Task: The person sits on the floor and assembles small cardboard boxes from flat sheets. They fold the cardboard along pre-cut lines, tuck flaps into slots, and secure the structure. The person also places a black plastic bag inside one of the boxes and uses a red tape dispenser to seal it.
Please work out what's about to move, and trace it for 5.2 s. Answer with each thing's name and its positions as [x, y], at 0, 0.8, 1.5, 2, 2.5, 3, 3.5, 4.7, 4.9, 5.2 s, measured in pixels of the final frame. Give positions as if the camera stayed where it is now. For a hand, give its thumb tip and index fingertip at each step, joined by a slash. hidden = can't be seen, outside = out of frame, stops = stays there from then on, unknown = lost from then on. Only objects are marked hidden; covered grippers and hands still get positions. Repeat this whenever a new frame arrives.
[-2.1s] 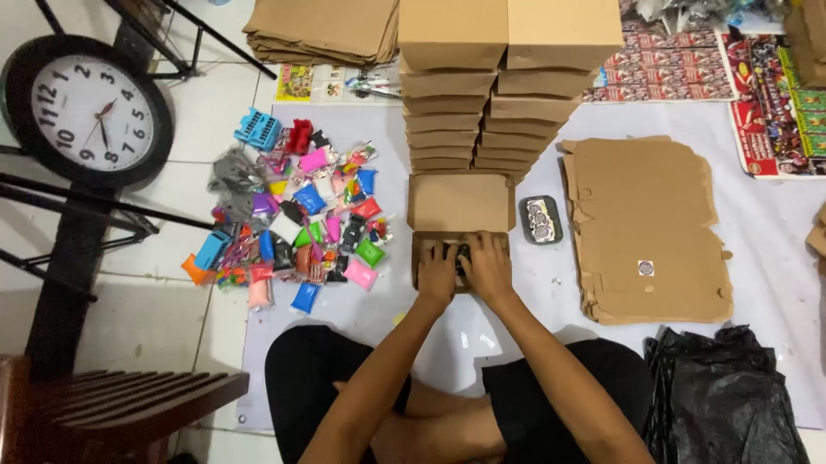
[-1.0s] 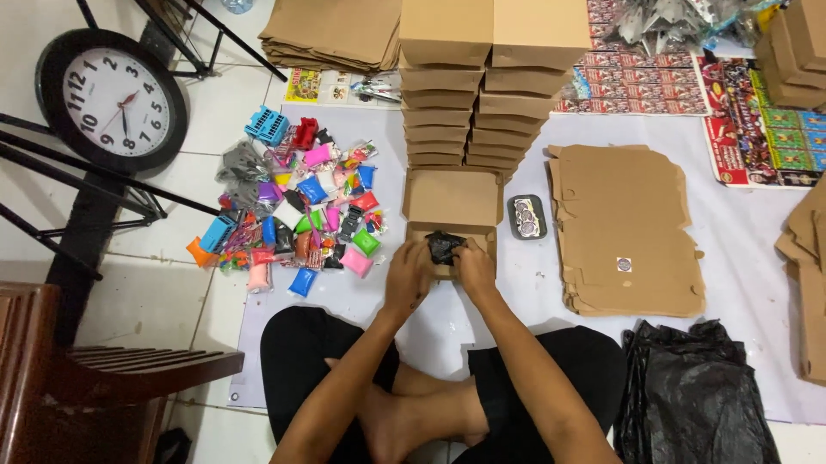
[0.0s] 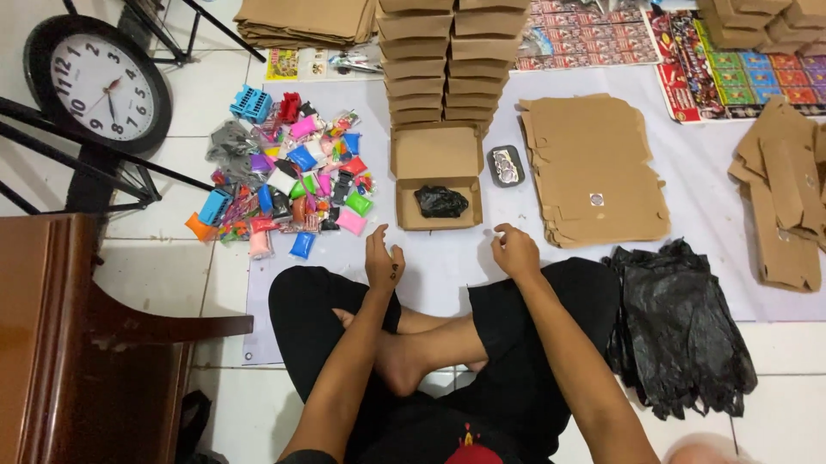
small round-logo sticker: hidden hidden hidden hidden hidden [508, 158] [523, 165] [447, 264] [451, 265] [455, 268]
left hand: [392, 246]/[386, 224] [390, 254]/[385, 233] [392, 242]/[389, 229] [391, 237]/[393, 227] [390, 236]/[391, 229] [391, 234]/[392, 228] [389, 236]/[391, 232] [452, 260]/[446, 263] [451, 262]/[445, 263] [451, 263]/[454, 265]
right hand: [498, 241]/[497, 232] [455, 245]/[458, 235] [539, 173]/[541, 173] [502, 175]/[502, 171] [502, 174]/[504, 171] [512, 159]/[511, 160] [523, 170]/[521, 169] [453, 270]/[451, 270] stops

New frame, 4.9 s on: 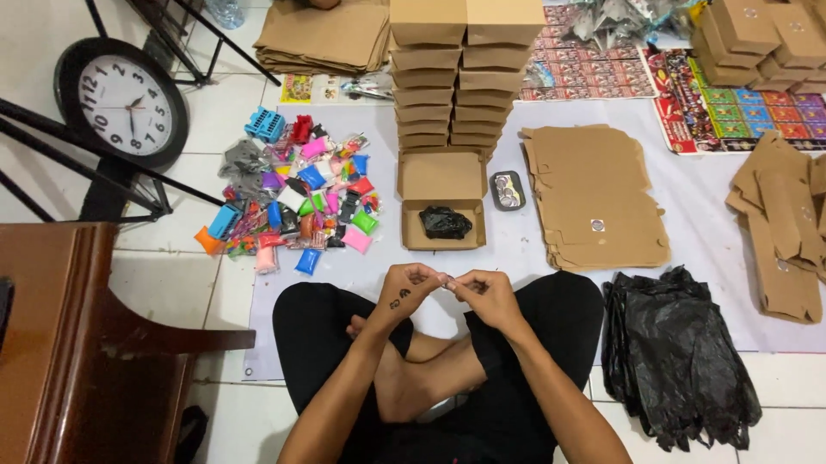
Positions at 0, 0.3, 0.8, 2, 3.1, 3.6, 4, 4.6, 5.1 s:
brown cardboard box: [443, 201] [443, 201] [443, 201] [443, 201] [443, 201] [443, 201] [454, 203] [467, 200] [486, 208]
small black plastic bag bundle: [445, 223] [445, 223] [445, 223] [445, 223] [445, 223] [445, 223] [445, 223] [467, 228] [484, 244]
small round-logo sticker: [448, 281] [451, 284] [457, 263] [449, 217] [449, 217] [449, 217] [449, 217] [451, 247] [465, 272]
left hand: [448, 277]/[442, 279] [448, 279]/[450, 281] [432, 253]/[430, 255] [400, 275]/[395, 272] [288, 388]/[284, 394] [404, 230]/[403, 222] [425, 203]/[415, 202] [415, 190]/[409, 189] [405, 216]/[401, 194]
right hand: [453, 286]/[451, 286] [453, 289]/[450, 290] [465, 271]/[463, 273] [483, 221]/[485, 230] [501, 234]/[504, 247] [506, 201]/[509, 200] [484, 201]/[486, 209] [512, 184]/[513, 197] [550, 202]/[551, 187]

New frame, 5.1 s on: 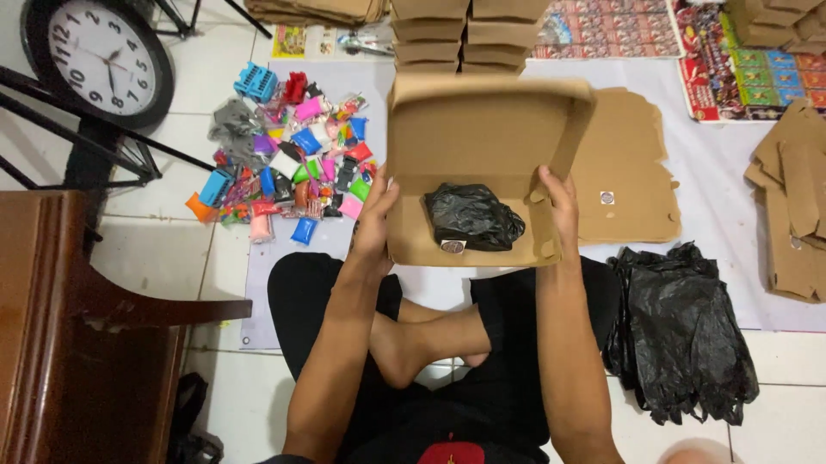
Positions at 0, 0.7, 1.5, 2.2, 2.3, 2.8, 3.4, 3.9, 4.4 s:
brown cardboard box: [478, 178] [478, 191] [475, 218] [486, 204] [482, 206] [472, 214] [474, 220] [467, 212] [494, 202]
small black plastic bag bundle: [474, 217] [461, 203] hidden hidden hidden hidden hidden hidden hidden
left hand: [390, 184]/[387, 161] [388, 199]/[377, 163] [371, 197]/[377, 172] [379, 195]/[381, 153] [374, 197]/[371, 159] [340, 201]/[337, 174] [422, 231]/[420, 190] [434, 219]/[445, 186] [473, 205]/[460, 145]
right hand: [545, 172]/[548, 156] [540, 194]/[578, 195] [582, 220]/[553, 196] [588, 257]/[565, 207] [583, 254]/[564, 205] [555, 256]/[565, 203] [493, 250]/[513, 214] [493, 242]/[487, 221] [508, 230]/[510, 213]

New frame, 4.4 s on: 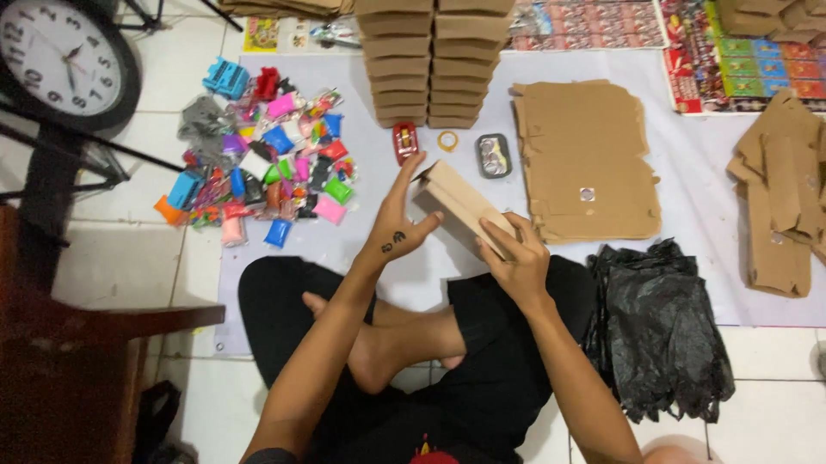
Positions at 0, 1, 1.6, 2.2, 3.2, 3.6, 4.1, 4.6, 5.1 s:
brown cardboard box: [465, 210] [510, 166] [489, 206] [443, 260] [519, 184] [513, 178] stops
left hand: [441, 215]/[426, 152] [480, 114]/[490, 93] [458, 211]/[479, 168] [406, 305]/[412, 236] [402, 154]/[393, 155] [400, 144]/[391, 157] [401, 142]/[395, 154] [403, 155]/[395, 161] [406, 160]/[405, 163]
right hand: [480, 238]/[481, 221] [521, 203]/[534, 189] [514, 254]/[533, 236] [493, 303]/[518, 287] [535, 204]/[548, 193] [525, 201]/[539, 186] stops

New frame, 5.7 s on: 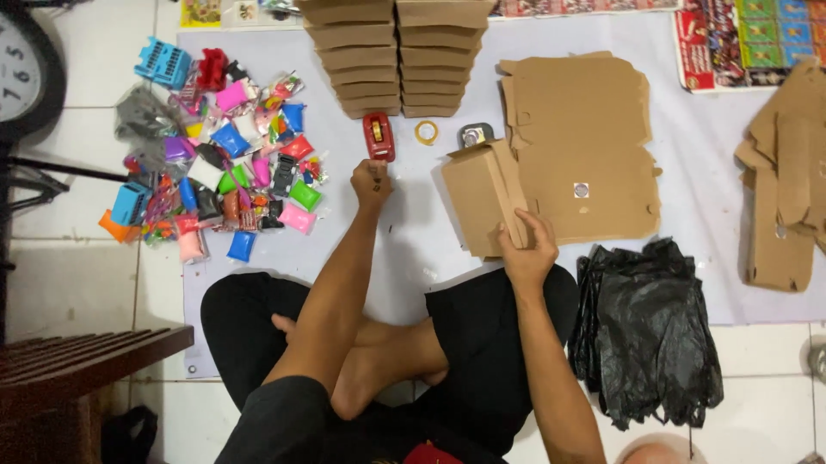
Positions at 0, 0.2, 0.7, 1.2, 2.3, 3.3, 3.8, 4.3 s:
brown cardboard box: [485, 198] [489, 191] [486, 231] [438, 310] [446, 327] [438, 329] [443, 328] [415, 340]
left hand: [381, 161]/[381, 168] [382, 182]/[384, 196] [382, 269]/[361, 250] [405, 394]/[367, 379] [404, 404]/[378, 392] [411, 394]/[390, 388] [422, 387]/[390, 371] [431, 381]/[372, 363]
right hand: [503, 224]/[517, 210] [505, 225]/[521, 208] [517, 276]/[523, 264] [481, 366]/[477, 375] [467, 391]/[458, 409] [444, 405]/[450, 415] [460, 408]/[462, 420] [453, 408]/[448, 418]

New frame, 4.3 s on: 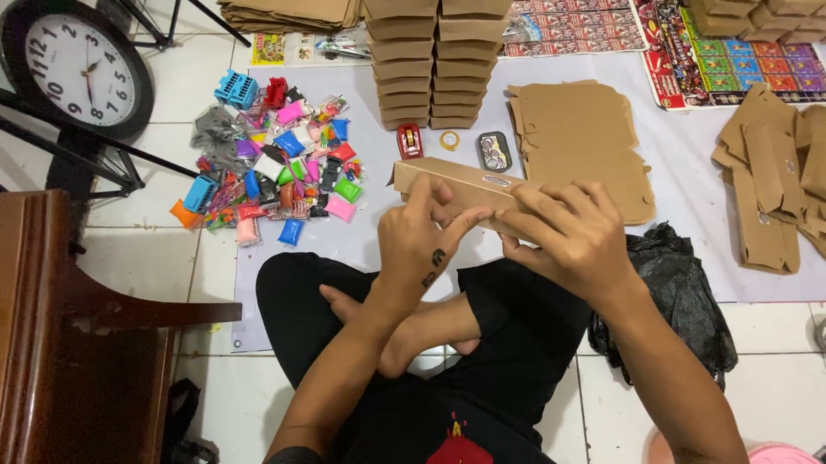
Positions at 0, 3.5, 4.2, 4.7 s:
brown cardboard box: [471, 193] outside hidden hidden
left hand: [487, 212]/[445, 200] [414, 267]/[418, 266] [485, 262]/[488, 251] [501, 260]/[504, 254]
right hand: [506, 217]/[505, 216] outside [539, 217]/[558, 206] [533, 189]/[551, 181]

